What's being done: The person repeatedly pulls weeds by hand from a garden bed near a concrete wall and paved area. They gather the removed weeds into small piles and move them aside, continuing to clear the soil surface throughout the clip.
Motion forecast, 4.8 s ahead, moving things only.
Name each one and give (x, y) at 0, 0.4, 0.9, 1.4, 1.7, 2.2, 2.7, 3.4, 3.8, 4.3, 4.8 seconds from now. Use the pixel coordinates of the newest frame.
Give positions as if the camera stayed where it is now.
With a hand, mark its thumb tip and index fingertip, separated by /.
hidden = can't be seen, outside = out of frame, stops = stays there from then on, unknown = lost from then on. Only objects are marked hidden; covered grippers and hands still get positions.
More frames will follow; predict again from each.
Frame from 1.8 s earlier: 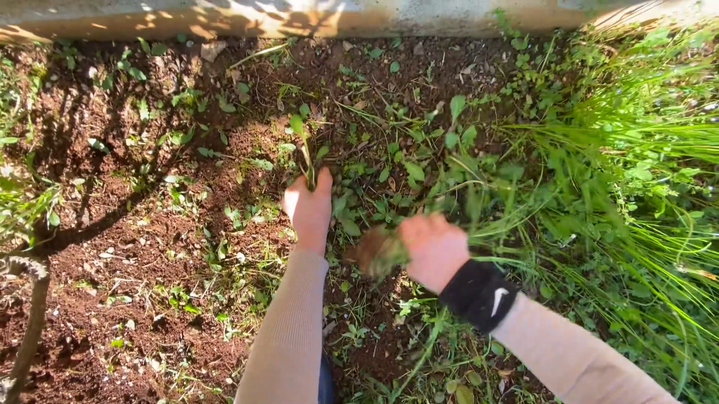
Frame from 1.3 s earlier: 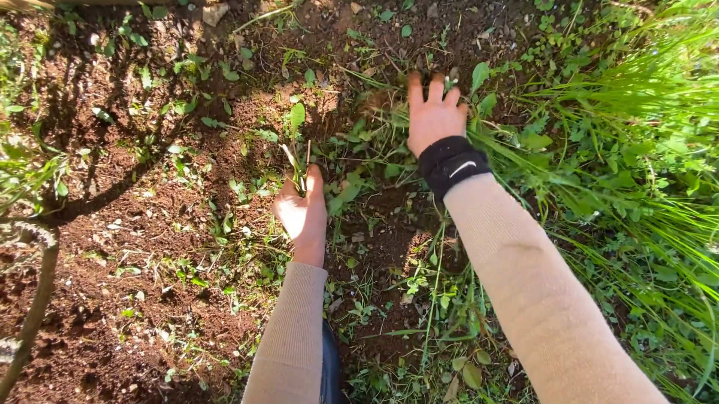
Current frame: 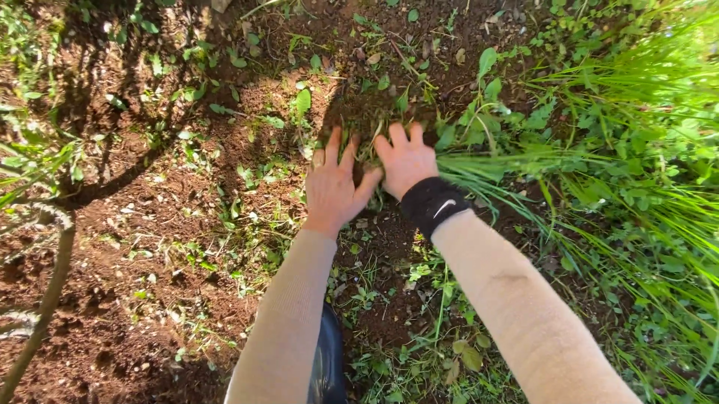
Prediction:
bunch of long grass weeds: (455, 166) (431, 190) (525, 239) outside outside outside outside outside stops
small weed sprigs with pale stalk: (365, 151) (368, 149) (488, 247) outside outside outside outside hidden hidden hidden hidden
left hand: (381, 163)/(360, 140) (372, 160)/(369, 176) (475, 258)/(476, 271) outside outside outside outside outside outside outside outside
right hand: (395, 168)/(386, 140) (393, 176)/(385, 157) (526, 291)/(502, 254) outside outside outside outside outside outside outside outside

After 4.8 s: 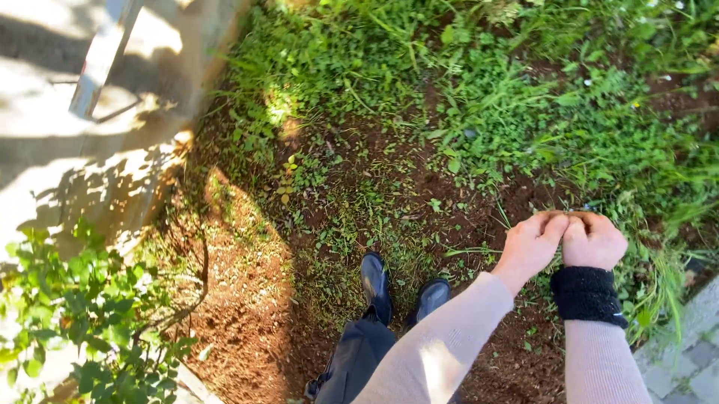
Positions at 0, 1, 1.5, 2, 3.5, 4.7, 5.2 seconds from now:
long-stemmed weed with root clump: hidden hidden hidden hidden hidden (203, 278) (204, 254)
left hand: (557, 217)/(564, 217) (374, 187)/(374, 193) (335, 193)/(339, 197) (317, 212)/(323, 218) (190, 267)/(180, 267) (205, 264)/(202, 266) (199, 235)/(197, 233)
right hand: (577, 217)/(569, 217) (374, 173)/(380, 168) (355, 171)/(347, 173) (340, 195)/(340, 194) (242, 211)/(231, 198) (244, 210)/(233, 198) (247, 216)/(231, 200)

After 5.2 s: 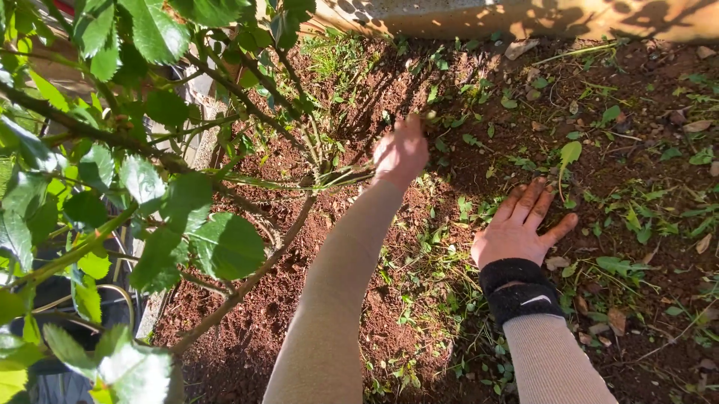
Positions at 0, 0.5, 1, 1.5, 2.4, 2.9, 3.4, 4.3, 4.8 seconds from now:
long-stemmed weed with root clump: (376, 166) (335, 151) (337, 141) (339, 144) (409, 155) (421, 151) (442, 161) (490, 186) outside
left hand: (413, 142)/(415, 132) (356, 145)/(352, 136) (358, 145)/(350, 131) (358, 140)/(352, 136) (424, 152)/(391, 140) (424, 162)/(423, 162) (454, 171)/(449, 177) (487, 204)/(479, 199) outside
right hand: (491, 229)/(526, 187) (494, 221)/(525, 180) (500, 218)/(525, 174) (504, 215)/(524, 173) (490, 227)/(527, 182) (498, 224)/(527, 179) (499, 226)/(524, 181) (494, 266)/(509, 230) outside

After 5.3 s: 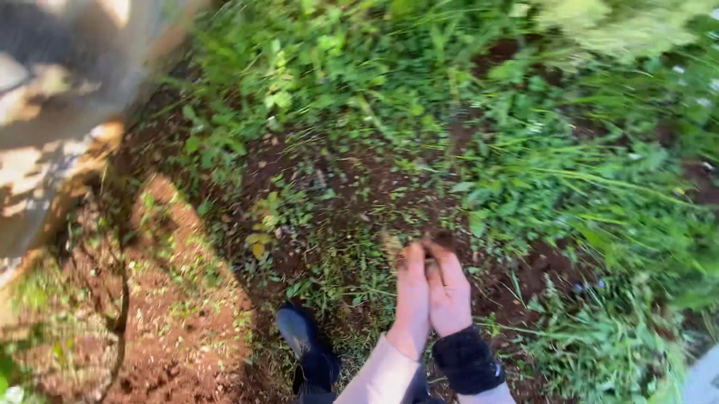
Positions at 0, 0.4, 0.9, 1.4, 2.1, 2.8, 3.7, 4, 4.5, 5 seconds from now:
long-stemmed weed with root clump: (402, 245) (693, 336) outside hidden hidden hidden hidden hidden hidden hidden
left hand: (417, 252)/(424, 246) outside outside outside outside outside outside outside outside outside
right hand: (426, 267)/(422, 249) (683, 347)/(690, 333) outside outside outside outside outside outside outside outside

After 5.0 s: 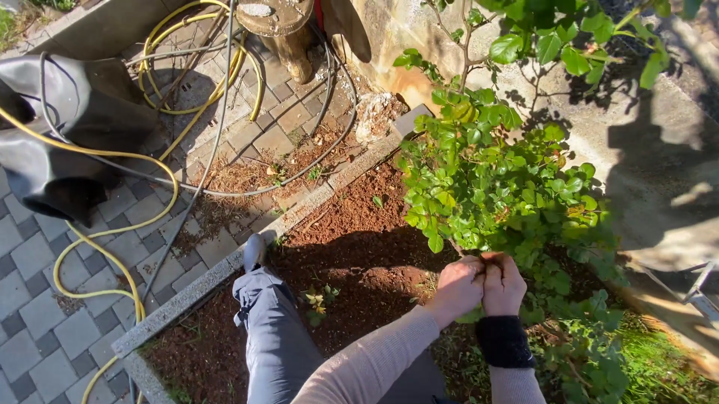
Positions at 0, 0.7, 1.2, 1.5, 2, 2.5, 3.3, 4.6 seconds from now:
handful of small leafy weeds: hidden hidden hidden hidden hidden (411, 157) (411, 157) (416, 190)
left hand: (483, 271)/(485, 276) (328, 148)/(337, 149) (358, 106)/(361, 110) (370, 94)/(372, 100) (361, 95)/(358, 102) (309, 83)/(309, 86) (361, 121)/(365, 127) (420, 144)/(421, 145)
right hand: (491, 260)/(484, 254) (347, 142)/(342, 133) (377, 124)/(375, 121) (398, 136)/(400, 136) (378, 112)/(379, 109) (318, 90)/(321, 86) (368, 139)/(369, 139) (414, 190)/(411, 195)

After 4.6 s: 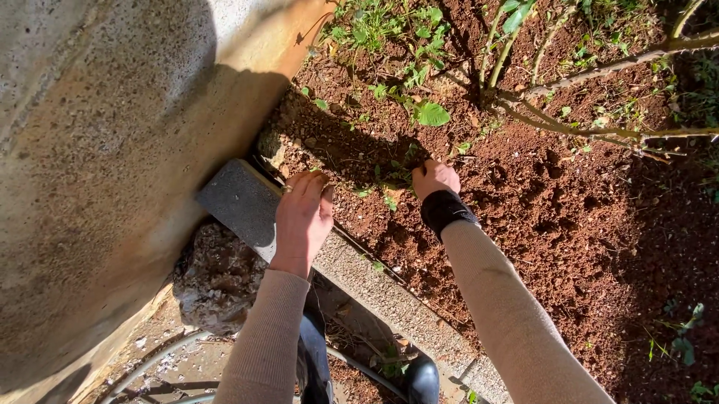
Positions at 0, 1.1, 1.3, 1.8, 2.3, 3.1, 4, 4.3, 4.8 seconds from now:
handful of small leafy weeds: (404, 168) (384, 184) (390, 179) (387, 180) (383, 179) (384, 179) (401, 193) (359, 175) (348, 191)
left hand: (328, 192)/(325, 184) (343, 197)/(321, 185) (346, 194)/(322, 183) (342, 195)/(322, 189) (323, 196)/(321, 191) (323, 195)/(320, 189) (300, 195)/(309, 186) (299, 168)/(298, 170) (310, 187)/(308, 197)
right hand: (411, 175)/(419, 179) (393, 173)/(399, 182) (388, 179)/(391, 187) (391, 180)/(390, 193) (371, 187)/(375, 196) (373, 182)/(374, 196) (394, 187)/(394, 203) (343, 182)/(355, 193) (334, 195)/(344, 200)

